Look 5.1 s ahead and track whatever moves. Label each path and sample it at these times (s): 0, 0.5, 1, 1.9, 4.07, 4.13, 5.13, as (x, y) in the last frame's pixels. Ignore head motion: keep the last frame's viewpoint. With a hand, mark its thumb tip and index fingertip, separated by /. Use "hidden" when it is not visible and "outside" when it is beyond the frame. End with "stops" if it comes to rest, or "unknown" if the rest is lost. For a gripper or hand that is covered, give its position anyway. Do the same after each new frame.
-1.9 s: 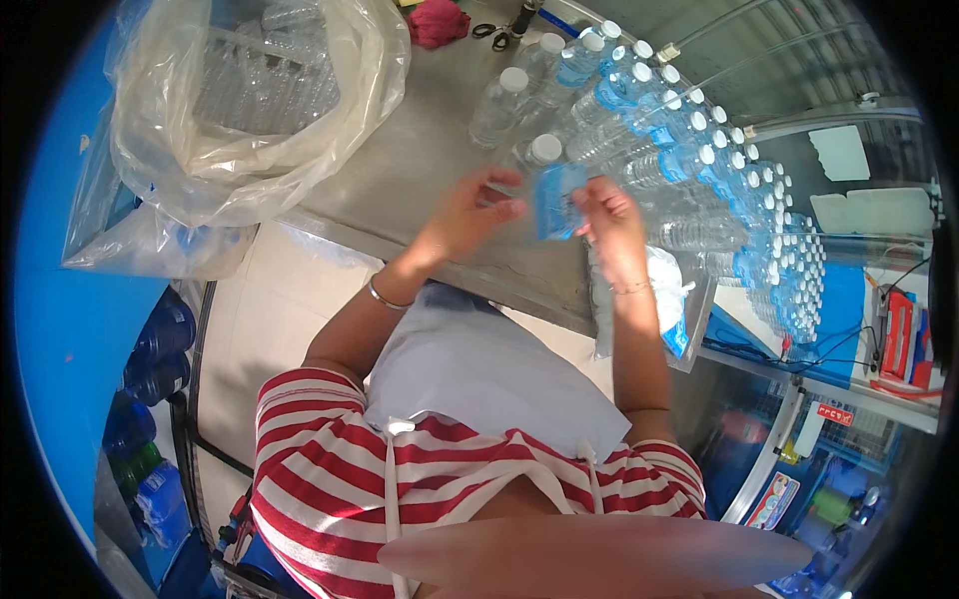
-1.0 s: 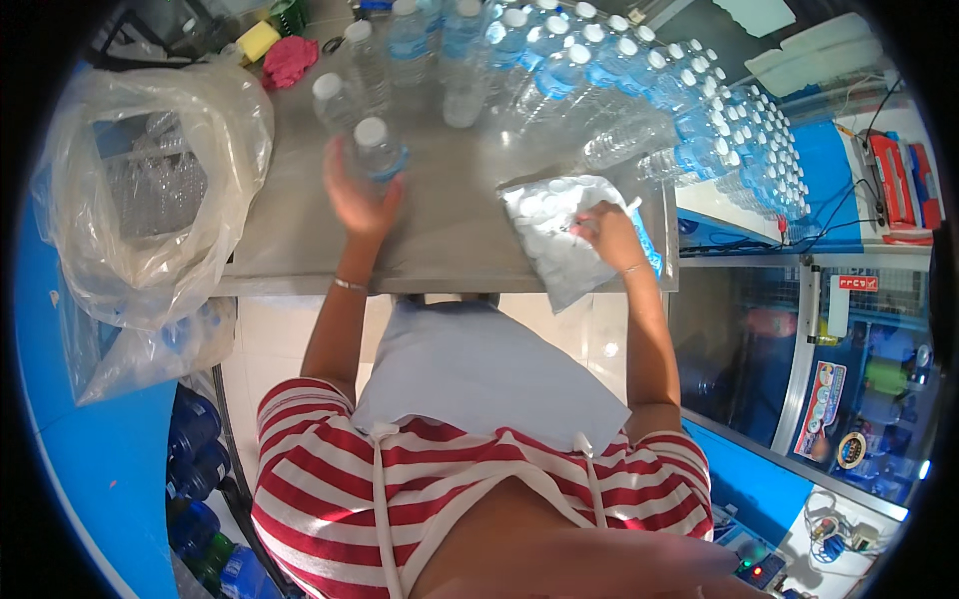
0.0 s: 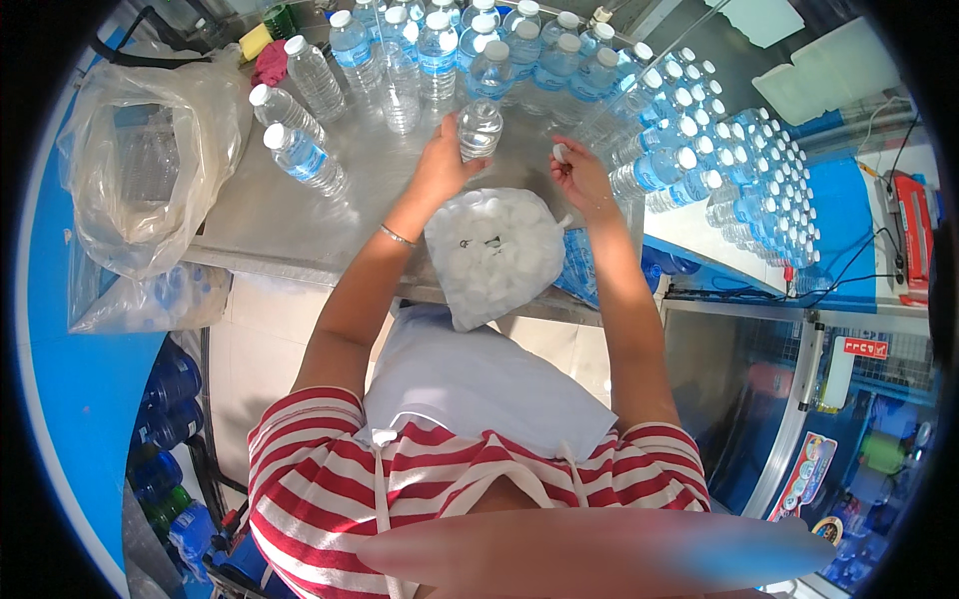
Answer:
clear water bottle: (478, 132) (477, 137) (472, 141) (477, 135) (529, 234) (533, 228) (491, 114)
clear water bottle: (581, 135) (581, 126) (576, 137) (579, 138) hidden hidden (561, 144)
plastic bag of white caps: (493, 255) (493, 255) (493, 255) (494, 257) (469, 251) stops
white bottle cap: (560, 151) (556, 132) (478, 104) (492, 103) (585, 156) (587, 158) (513, 73)
left hand: (478, 158)/(454, 119) (598, 152)/(584, 107) (571, 166)/(552, 120) (510, 237)/(500, 187) (524, 271)/(555, 231) (531, 271)/(551, 227) (499, 148)/(470, 105)
right hand: (561, 150)/(551, 140) (564, 147)/(552, 120) (468, 119)/(469, 87) (572, 134)/(609, 103) (610, 162)/(585, 145) (607, 162)/(584, 149) (581, 246)/(584, 233)

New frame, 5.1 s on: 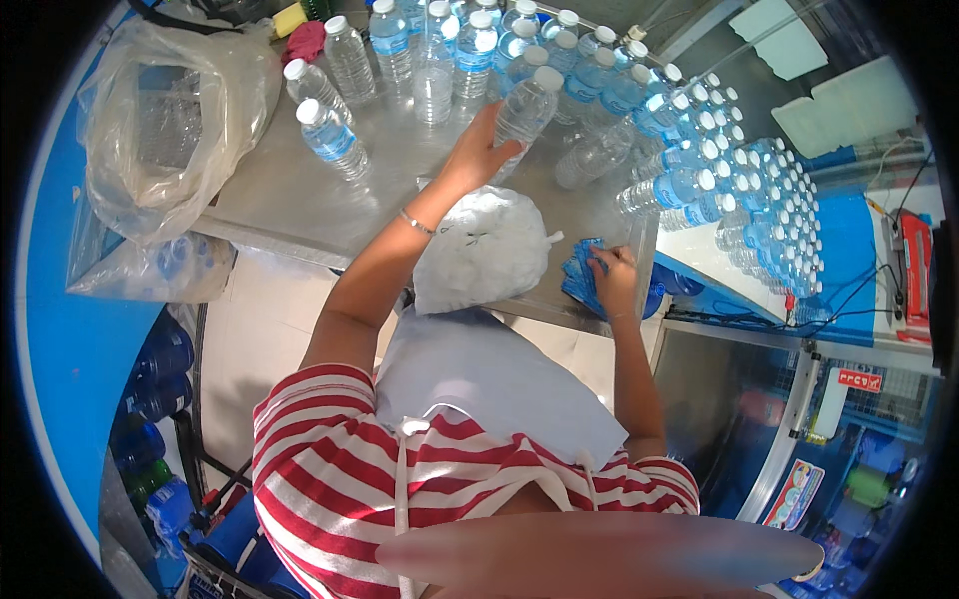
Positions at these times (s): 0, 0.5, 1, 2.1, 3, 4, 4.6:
clear water bottle: (333, 139) (333, 139) (333, 139) (333, 139) (333, 139) (330, 140) (298, 186)
clear water bottle: (523, 117) (510, 129) (510, 132) (515, 120) (487, 128) hidden hidden
blue label sleeve: (331, 139) (331, 139) (331, 139) (331, 139) (331, 139) (328, 140) (306, 163)
blue label sleeve: hidden (598, 238) (528, 176) (514, 120) (483, 130) hidden hidden
blue label sleeve: hidden hidden hidden hidden (391, 192) (295, 101) (295, 101)
white bottle cap: (548, 79) (521, 106) (530, 107) (526, 106) hidden hidden hidden
left hand: (527, 151)/(502, 105) (525, 158)/(485, 118) (510, 174)/(507, 170) (521, 144)/(503, 83) (391, 182)/(401, 171) (345, 137)/(302, 91) (260, 213)/(326, 189)
right hand: (594, 256)/(598, 243) (586, 231)/(588, 219) (535, 168)/(546, 165) (584, 171)/(580, 157) (408, 174)/(418, 166) (337, 122)/(328, 93) (333, 87)/(340, 73)

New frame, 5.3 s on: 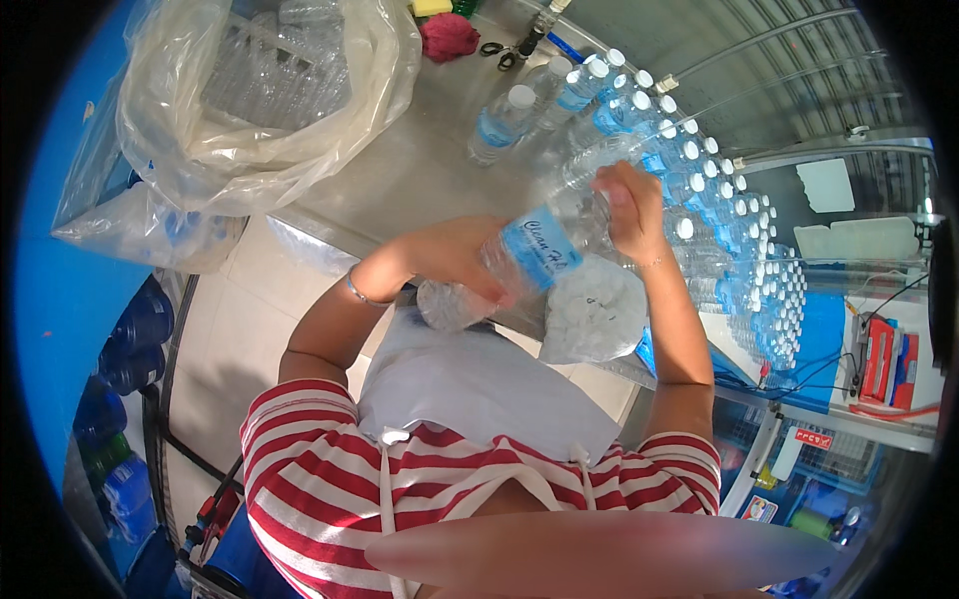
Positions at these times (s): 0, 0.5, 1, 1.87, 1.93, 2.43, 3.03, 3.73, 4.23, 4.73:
clear water bottle: (524, 255) (479, 160) (509, 44) (574, 45) stops
clear water bottle: (501, 126) (501, 126) (501, 126) (538, 67) (537, 68) (532, 65) (549, 76) stops
clear water bottle: hidden hidden hidden (547, 158) (547, 159) (536, 164) (533, 161) (532, 160) (503, 59) (492, 68)
clear water bottle: hidden hidden hidden (623, 148) (623, 148) (623, 148) (623, 148) (606, 160) (607, 164) (538, 147)
blue label sleeve: (541, 249) (474, 169) (506, 52) (526, 44) (526, 44) hidden hidden hidden hidden hidden
blue label sleeve: (496, 130) (496, 130) (496, 130) (534, 73) (533, 74) (528, 72) (543, 83) stops
left hand: (503, 302)/(537, 252) (470, 199)/(450, 131) (512, 75)/(490, 37) (528, 107)/(525, 55) (527, 107)/(523, 55) (521, 104)/(514, 50) (538, 114)/(534, 51) (521, 191)/(517, 135) (488, 84)/(469, 49) (309, 96)/(298, 85)
right hand: (605, 179)/(594, 182) (544, 139)/(542, 121) (547, 76)/(551, 48) (573, 155)/(585, 133) (572, 153)/(582, 132) (558, 157)/(564, 132) (545, 154)/(553, 129) (603, 152)/(648, 151) (603, 151)/(644, 149) (520, 153)/(564, 124)

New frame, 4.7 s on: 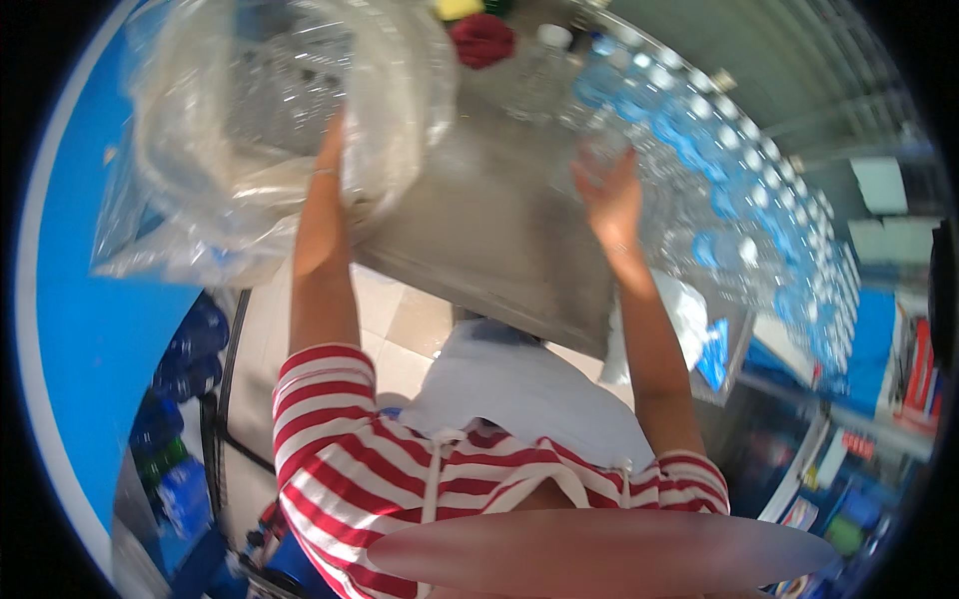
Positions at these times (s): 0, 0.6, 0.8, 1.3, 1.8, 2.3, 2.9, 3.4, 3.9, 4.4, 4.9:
clear water bottle: (595, 162) (579, 152) (579, 152) (579, 152) (579, 152) (579, 152) (579, 152) (585, 145) (580, 155) stops
clear water bottle: hidden (457, 233) (608, 204) (644, 173) (667, 151) (662, 174) (656, 224) (649, 172) (735, 257) stops
plastic bag of white caps: (656, 326) (656, 326) (656, 326) (646, 328) (642, 317) (629, 311) stops
white bottle cap: hidden hidden hidden hidden hidden (637, 222) (636, 178) (605, 125) stops
left hand: (342, 113)/(329, 103) (449, 240)/(463, 189) (513, 192)/(519, 177) (629, 308)/(626, 273) (638, 306)/(648, 303) (634, 226)/(633, 227) (630, 171)/(635, 169) (609, 145)/(626, 119) (370, 91)/(353, 70) (344, 84)/(342, 70) (284, 133)/(254, 123)
right hand: (575, 169)/(620, 135) (518, 274)/(521, 216) (598, 216)/(643, 181) (642, 169)/(690, 148) (678, 156)/(704, 134) (664, 161)/(637, 163) (688, 191)/(704, 176) (659, 164)/(701, 149) (658, 218)/(685, 196) (619, 262)/(622, 240) (613, 266)/(613, 249)

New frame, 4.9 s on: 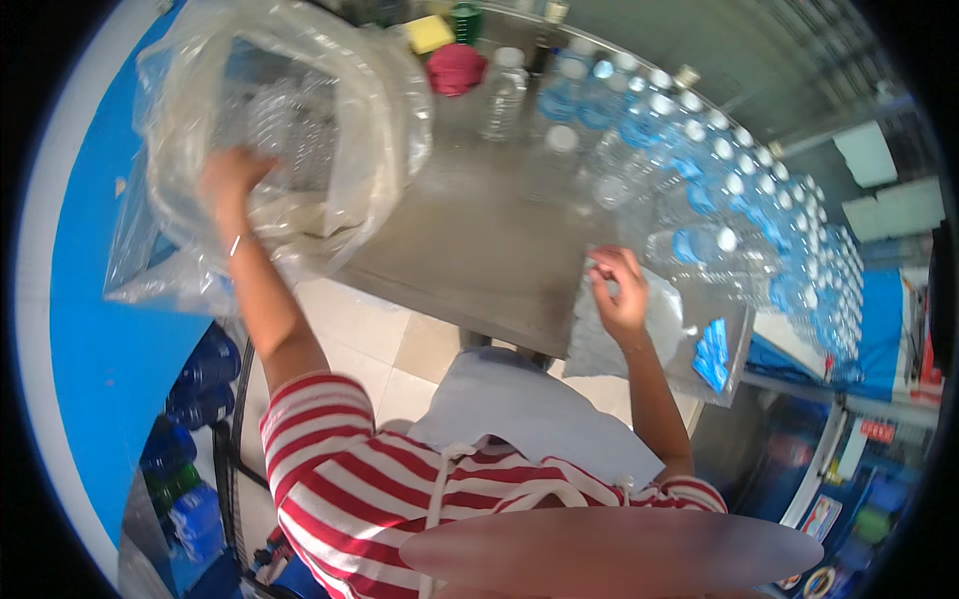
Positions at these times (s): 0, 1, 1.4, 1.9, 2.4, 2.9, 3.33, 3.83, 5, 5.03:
clear water bottle: hidden (679, 235) (679, 235) (720, 267) (750, 345) (794, 345) (811, 333) (819, 347) stops
clear water bottle: (632, 180) (632, 180) (632, 180) (632, 180) (632, 180) (632, 180) (632, 180) (728, 249) (712, 287) (710, 288)
clear water bottle: (270, 135) (635, 201) (656, 199) (685, 223) stops
blue label sleeve: hidden (676, 240) (676, 240) (718, 272) (745, 353) (803, 346) (818, 336) (824, 346) stops
white bottle cap: hidden (706, 223) (706, 223) (747, 247) (774, 326) (821, 338) hidden hidden hidden hidden
left hand: (280, 168)/(253, 160) (609, 238)/(603, 195) (637, 232)/(628, 187) (694, 276)/(706, 221) (728, 374)/(746, 309) (666, 326)/(674, 299) (705, 287)/(717, 234) (710, 274)/(711, 225) (687, 306)/(700, 256) (686, 312)/(702, 264)
right hand: (590, 272)/(588, 254) (745, 279)/(774, 280) (731, 269)/(760, 260) (748, 258)/(762, 246) (779, 328)/(779, 312) (819, 330)/(824, 332) (835, 321)/(846, 321) (661, 319)/(656, 312) (734, 277)/(722, 268) (732, 264)/(717, 256)

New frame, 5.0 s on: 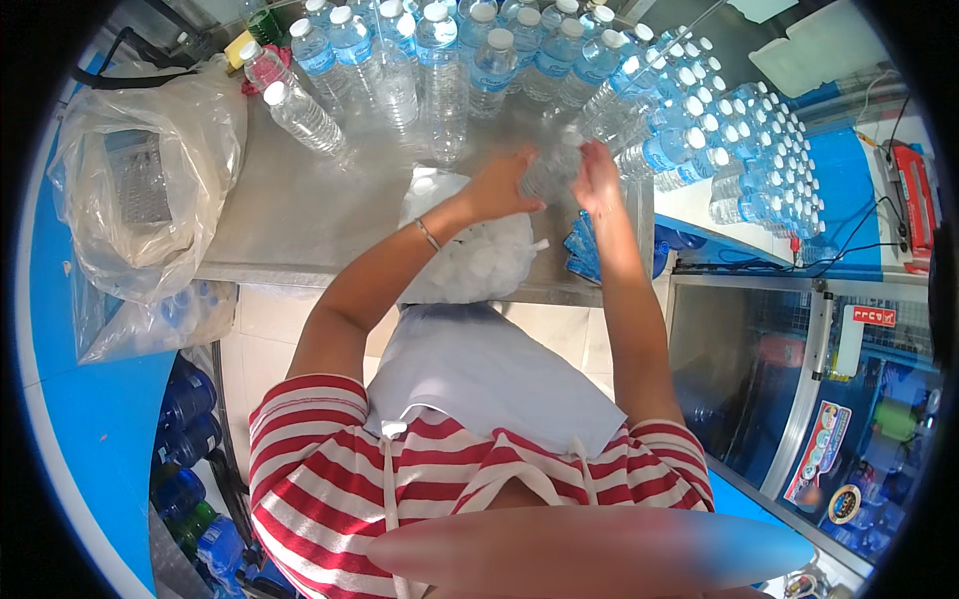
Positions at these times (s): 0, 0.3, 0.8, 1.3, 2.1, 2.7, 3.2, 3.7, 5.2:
clear water bottle: (551, 169) (551, 175) (549, 178) (545, 177) (519, 131) (495, 108) (494, 111) (490, 111) (503, 78)
clear water bottle: (444, 112) (444, 112) (477, 133) (589, 119) (576, 131) (555, 173) (581, 185) (575, 138) hidden
white bottle cap: (579, 148) (570, 144) (569, 150) (568, 159) (531, 113) (506, 86) (505, 90) (502, 90) (513, 40)
left hand: (535, 207)/(538, 148) (487, 159)/(512, 132) (456, 127)/(495, 97) (564, 143)/(573, 102) (515, 166)/(498, 111) (498, 143)/(472, 93) (499, 146)/(472, 97) (490, 183)/(482, 165) (510, 117)/(478, 47)
right hand: (588, 139)/(567, 136) (580, 140)/(558, 137) (564, 151)/(554, 147) (560, 166)/(564, 139) (585, 118)/(618, 97) (595, 123)/(580, 127) (629, 127)/(602, 130) (567, 130)/(630, 109) (517, 102)/(510, 85)

